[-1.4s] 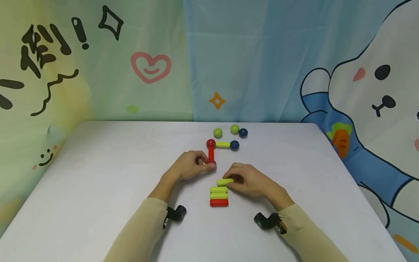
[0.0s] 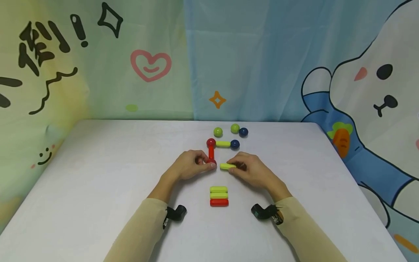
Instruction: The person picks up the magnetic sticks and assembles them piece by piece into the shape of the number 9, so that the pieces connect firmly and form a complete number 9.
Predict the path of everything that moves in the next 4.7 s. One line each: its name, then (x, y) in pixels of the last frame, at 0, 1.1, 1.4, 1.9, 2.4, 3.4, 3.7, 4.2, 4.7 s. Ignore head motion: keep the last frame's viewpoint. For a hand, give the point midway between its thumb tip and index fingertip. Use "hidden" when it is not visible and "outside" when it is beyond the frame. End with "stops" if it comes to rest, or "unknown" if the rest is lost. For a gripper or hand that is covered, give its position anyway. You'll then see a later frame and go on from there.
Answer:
left hand: (216, 164) (216, 164) (215, 163) (223, 162) (227, 167) (225, 162) stops
right hand: (233, 166) (230, 164) (231, 165) (233, 165) (237, 166) (238, 167) (236, 173) (228, 180) (224, 182)

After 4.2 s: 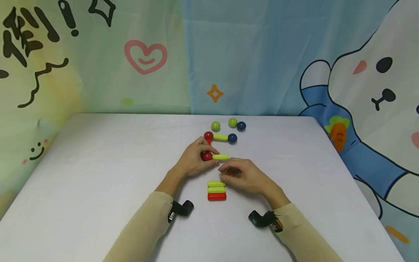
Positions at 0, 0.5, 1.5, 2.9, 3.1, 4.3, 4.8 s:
yellow-green magnetic stick: (216, 184) (216, 184) (217, 184) (236, 169) (238, 162) (233, 149) (231, 149)
right hand: (226, 175) (222, 177) (220, 181) (239, 169) (241, 162) (238, 146) (236, 147)

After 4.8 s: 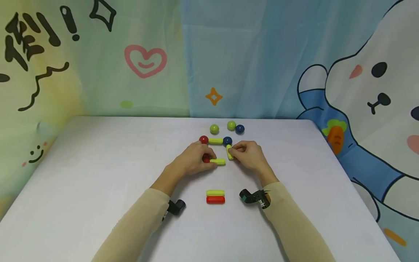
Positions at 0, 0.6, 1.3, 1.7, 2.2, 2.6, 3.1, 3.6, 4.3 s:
dark blue magnetic ball: (240, 130) (240, 130) (240, 130) (240, 130) (240, 130) (240, 130) (239, 133) (241, 140) (242, 153)
right hand: (235, 150) (234, 150) (235, 150) (235, 150) (241, 142) (244, 128) (243, 133) (245, 138) (246, 152)

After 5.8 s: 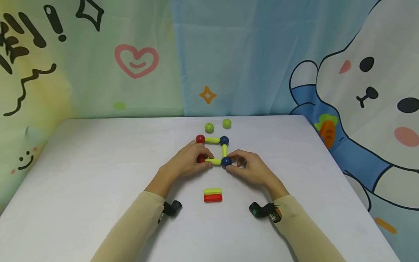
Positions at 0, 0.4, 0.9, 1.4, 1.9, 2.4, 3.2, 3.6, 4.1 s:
left hand: (217, 162) (217, 162) (224, 162) stops
right hand: (231, 162) (232, 162) (233, 163) (234, 163) (237, 152) (231, 150) stops

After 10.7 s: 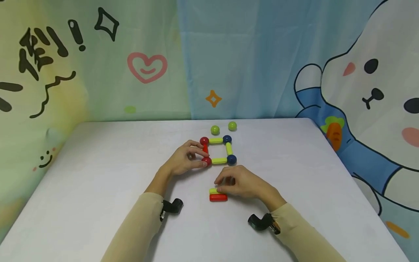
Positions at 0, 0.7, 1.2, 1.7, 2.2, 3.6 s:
yellow-green magnetic stick: (218, 191) (225, 190) (230, 187) (232, 180) (235, 173) (234, 172)
right hand: (222, 187) (228, 188) (233, 187) (236, 179) (239, 172) (238, 171)

